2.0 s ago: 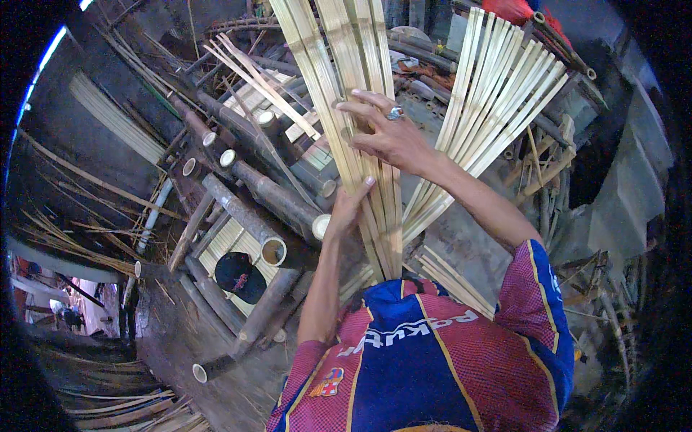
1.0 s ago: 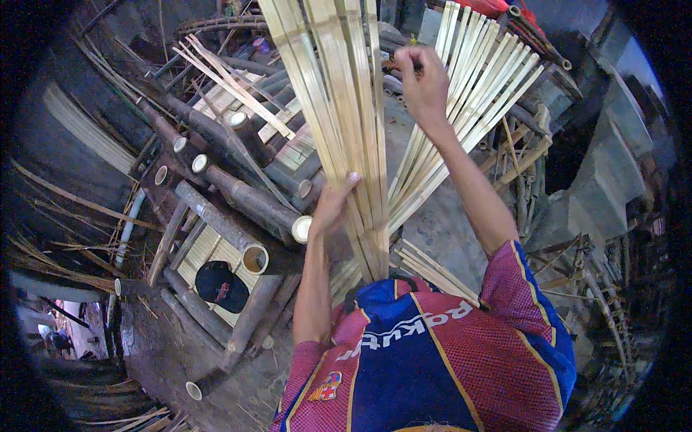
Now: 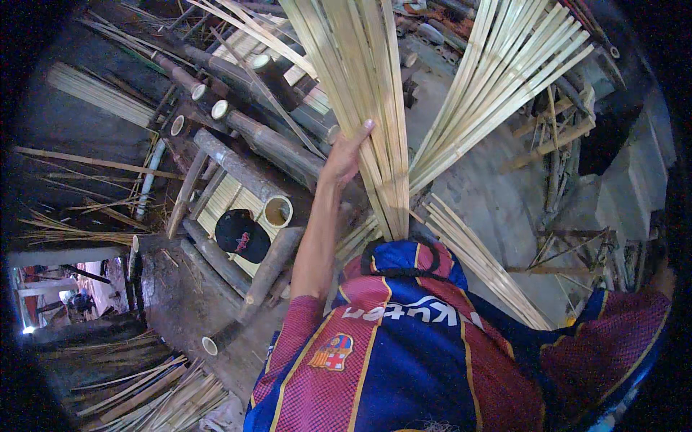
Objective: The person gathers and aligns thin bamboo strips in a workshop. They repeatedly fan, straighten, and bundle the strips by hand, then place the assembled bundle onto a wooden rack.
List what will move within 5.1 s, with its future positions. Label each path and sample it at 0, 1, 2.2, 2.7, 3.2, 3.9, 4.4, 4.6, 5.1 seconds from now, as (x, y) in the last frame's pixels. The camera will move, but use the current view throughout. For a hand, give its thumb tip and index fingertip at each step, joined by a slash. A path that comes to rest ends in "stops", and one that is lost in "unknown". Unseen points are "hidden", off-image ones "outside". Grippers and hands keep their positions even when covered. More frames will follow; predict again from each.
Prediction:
bundle of thin bamboo strips: (365, 103) (370, 93) (368, 42) (373, 30) (397, 27) (399, 24) (400, 13) (403, 15) (400, 21)
left hand: (371, 122)/(373, 114) (376, 123)/(373, 113) (385, 125)/(389, 118) (390, 125)/(392, 118) (410, 119)/(413, 117) stops

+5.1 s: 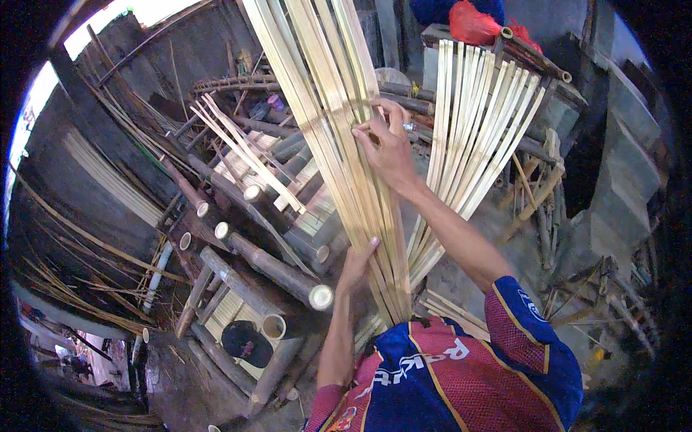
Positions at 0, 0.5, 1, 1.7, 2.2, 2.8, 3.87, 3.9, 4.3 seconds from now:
bundle of thin bamboo strips: (351, 157) (347, 150) (360, 146) (359, 171) (365, 163) (361, 162) (360, 159) stops
right hand: (356, 136)/(360, 126) (384, 50)/(388, 48) (298, 10)/outside (334, 110)/(329, 101) (394, 185)/(394, 176) (371, 168)/(373, 161) (375, 112)/(391, 102) (373, 118)/(388, 109) (386, 119)/(382, 113)

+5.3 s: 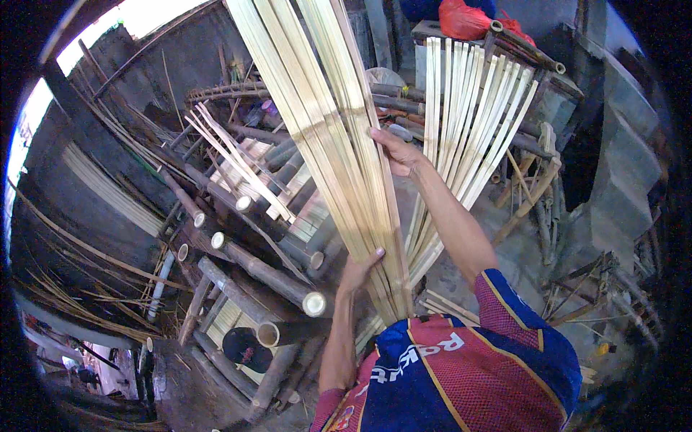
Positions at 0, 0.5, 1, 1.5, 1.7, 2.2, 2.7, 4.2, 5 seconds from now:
bundle of thin bamboo strips: (346, 162) (353, 161) (360, 160) (358, 160) (353, 159) (356, 160) (357, 169) (363, 164) (361, 161)
left hand: (381, 248)/(378, 241) (385, 246)/(380, 243) (389, 246)/(383, 242) (361, 241)/(378, 240) (361, 241)/(374, 239) (316, 166)/(291, 153) (345, 93)/(337, 98) (377, 220)/(376, 210) (366, 224)/(377, 219)
right hand: (369, 130)/(352, 133) (355, 154)/(351, 140) (382, 146)/(371, 146) (378, 147)/(357, 151) (374, 149)/(354, 153) (373, 151)/(352, 153) (370, 151)/(354, 150) (376, 151)/(363, 150) (387, 144)/(382, 147)

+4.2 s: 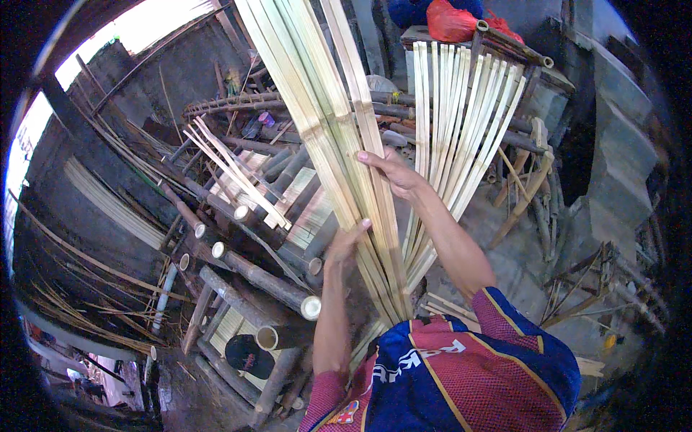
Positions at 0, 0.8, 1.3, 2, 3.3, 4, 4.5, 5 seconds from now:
bundle of thin bamboo strips: (353, 167) (350, 165) (344, 167) (342, 164) (343, 158) (345, 157) (339, 161) (340, 174)
left hand: (368, 221)/(368, 212) (359, 227)/(370, 222) (362, 231)/(373, 228) (368, 231)/(379, 223) (369, 230)/(377, 225) (369, 229)/(378, 222) (360, 225)/(375, 220) (355, 226)/(366, 224)
right hand: (362, 154)/(351, 154) (373, 147)/(370, 151) (356, 84)/(362, 66) outside outside (323, 7)/(327, 4) (404, 184)/(395, 189) (378, 204)/(380, 194)

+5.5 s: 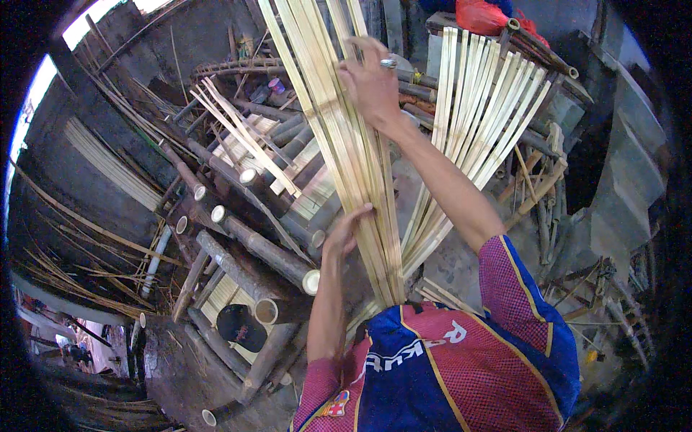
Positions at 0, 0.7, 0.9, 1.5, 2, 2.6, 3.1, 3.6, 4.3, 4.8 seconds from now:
bundle of thin bamboo strips: (355, 151) (357, 163) (364, 165) (359, 187) (357, 195) (343, 206) (334, 214) (338, 215) (327, 194) (311, 197)
left hand: (371, 206)/(379, 203) (371, 208)/(379, 203) (371, 206)/(382, 202) (361, 205)/(376, 201) (355, 207)/(373, 200) (339, 216)/(355, 211) (329, 222)/(344, 213) (332, 219)/(346, 209) (328, 222)/(344, 214) (322, 229)/(339, 223)
right hand: (344, 70)/(348, 64) (351, 96)/(353, 88) (352, 89)/(353, 79) (414, 222)/(413, 220) (384, 264)/(381, 256) (363, 250)/(361, 241) (378, 242)/(382, 239) (367, 272)/(367, 266) (375, 258)/(377, 250) (321, 165)/(323, 152)

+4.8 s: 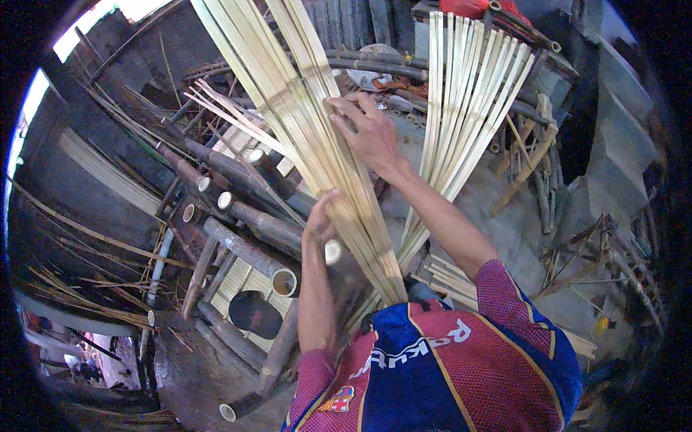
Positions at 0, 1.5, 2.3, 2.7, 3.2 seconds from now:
bundle of thin bamboo strips: (327, 157) (357, 129) (436, 112) (455, 114) (462, 115)
left hand: (337, 190)/(352, 186) (357, 124)/(353, 121) (452, 207)/(444, 205) (460, 200)/(454, 200) (464, 182)/(458, 181)
right hand: (337, 120)/(338, 109) (377, 221)/(384, 213) (445, 134)/(443, 139) (459, 132)/(457, 138) (464, 113)/(462, 119)

